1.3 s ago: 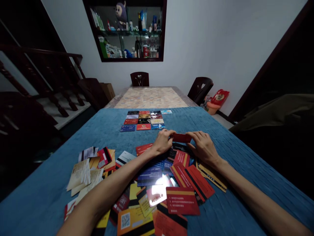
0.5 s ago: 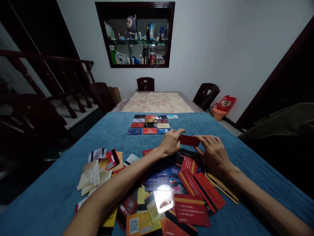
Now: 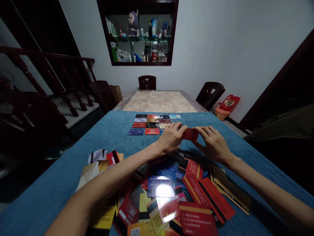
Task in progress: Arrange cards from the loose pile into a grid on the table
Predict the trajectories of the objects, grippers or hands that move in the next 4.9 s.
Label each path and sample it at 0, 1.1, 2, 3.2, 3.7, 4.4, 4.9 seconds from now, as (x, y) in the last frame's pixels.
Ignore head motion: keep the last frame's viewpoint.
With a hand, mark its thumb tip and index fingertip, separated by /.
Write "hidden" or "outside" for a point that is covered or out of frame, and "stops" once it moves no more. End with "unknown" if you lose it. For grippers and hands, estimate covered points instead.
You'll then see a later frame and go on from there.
red card stack: (190, 134) (158, 110) (153, 114) stops
left hand: (179, 137)/(186, 129) (151, 114)/(154, 110) (148, 117)/(149, 117) (146, 118)/(151, 118) (146, 118)/(152, 118) (149, 117)/(153, 114) (153, 122)/(158, 119)
right hand: (194, 139)/(192, 128) (162, 115)/(160, 109) (157, 116)/(154, 115) (157, 117)/(155, 117) (157, 117)/(155, 117) (164, 115)/(162, 115) (171, 118)/(170, 120)

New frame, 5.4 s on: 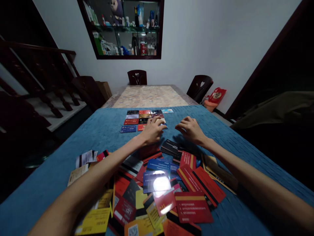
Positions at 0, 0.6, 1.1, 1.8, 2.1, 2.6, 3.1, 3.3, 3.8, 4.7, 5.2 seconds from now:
black card stack: (170, 146) (170, 146) (170, 146) (182, 145) (182, 144) (179, 141) (179, 140) (179, 138) (179, 138) (180, 137) (170, 132)
left hand: (161, 132)/(168, 129) (175, 152)/(184, 152) (176, 148)/(180, 147) (175, 146)/(177, 147) (175, 140)/(177, 143) (170, 138)/(176, 137) (170, 137)/(176, 136) (169, 135)/(175, 135) (170, 134)/(176, 134) (169, 134)/(176, 128) (159, 134)/(166, 127)
right hand: (177, 128)/(175, 129) (188, 145)/(185, 145) (188, 147)/(185, 145) (188, 148)/(184, 146) (190, 142)/(186, 143) (189, 139)/(183, 137) (187, 141)/(181, 136) (187, 142)/(182, 135) (187, 142)/(183, 134) (187, 140)/(183, 132) (178, 135)/(173, 125)

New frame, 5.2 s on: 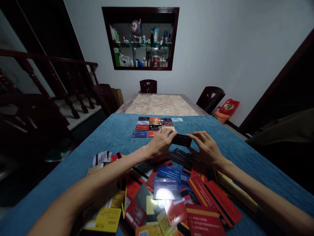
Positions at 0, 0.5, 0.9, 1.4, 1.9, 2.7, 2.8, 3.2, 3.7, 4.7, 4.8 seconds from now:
black card stack: (182, 140) (164, 130) (152, 120) (145, 115) (143, 117) stops
left hand: (170, 142)/(178, 135) (155, 133)/(161, 126) (144, 125)/(151, 117) (139, 119)/(144, 113) (138, 119)/(141, 118) (138, 121)/(141, 121) (137, 121)/(141, 120) (138, 121)/(141, 120) (140, 120)/(142, 120) (140, 119)/(141, 118) (140, 119)/(141, 117)
right hand: (189, 144)/(185, 134) (171, 135)/(168, 126) (160, 124)/(155, 117) (151, 118)/(148, 113) (148, 119)/(146, 115) (149, 120)/(146, 118) stops

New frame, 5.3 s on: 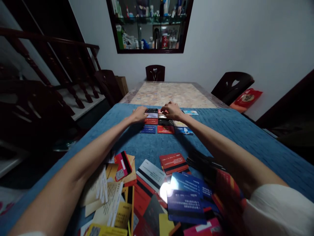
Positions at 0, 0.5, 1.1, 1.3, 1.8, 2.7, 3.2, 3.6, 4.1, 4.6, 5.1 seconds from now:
red card stack with white text: (173, 163) (173, 163) (173, 163) (173, 163) (172, 162) (172, 163) (171, 154) (172, 152) stops
left hand: (147, 114)/(148, 114) (151, 129)/(153, 125) (168, 160)/(169, 158) (168, 167)/(166, 167) (169, 175)/(165, 168) (163, 161)/(167, 163) (162, 151)/(166, 155) (160, 152)/(167, 154) (158, 147)/(166, 145) stops
right hand: (164, 113)/(161, 113) (175, 126)/(174, 128) (181, 160)/(178, 158) (182, 165)/(175, 159) (185, 168)/(174, 162) (183, 158)/(176, 158) (184, 150)/(175, 148) (184, 149)/(175, 146) (182, 149)/(175, 140) (181, 150)/(176, 141) (182, 151)/(176, 143)

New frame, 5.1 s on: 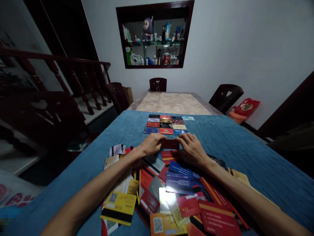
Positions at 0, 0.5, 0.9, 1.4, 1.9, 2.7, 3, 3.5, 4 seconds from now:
red card stack with white text: (170, 144) (170, 137) (163, 123) (154, 120) (153, 122) (153, 124) stops
left hand: (161, 143)/(167, 142) (160, 137)/(166, 130) (154, 128)/(159, 117) (148, 122)/(152, 118) (149, 124)/(150, 123) (148, 126)/(149, 127) (148, 126)/(150, 126) stops
right hand: (178, 146)/(173, 139) (177, 142)/(175, 133) (170, 129)/(167, 120) (161, 124)/(159, 118) (158, 125)/(159, 122) (158, 127)/(159, 126) stops

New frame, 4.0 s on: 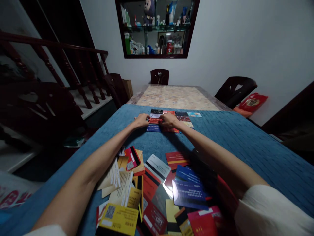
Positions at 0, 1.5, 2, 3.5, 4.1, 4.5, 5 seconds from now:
pale blue card stack: (158, 168) (158, 168) (158, 166) (162, 152) (161, 147) (161, 147) (161, 144)
left hand: (149, 123)/(150, 120) (153, 165)/(158, 161) (152, 160)/(157, 154) (159, 147)/(159, 149) (152, 144)/(157, 146) (152, 144)/(158, 145) (151, 139)/(157, 139)
right hand: (162, 123)/(160, 120) (166, 162)/(164, 160) (167, 158)/(164, 160) (172, 151)/(167, 149) (172, 147)/(165, 144) (171, 147)/(165, 143) (170, 149)/(164, 137)

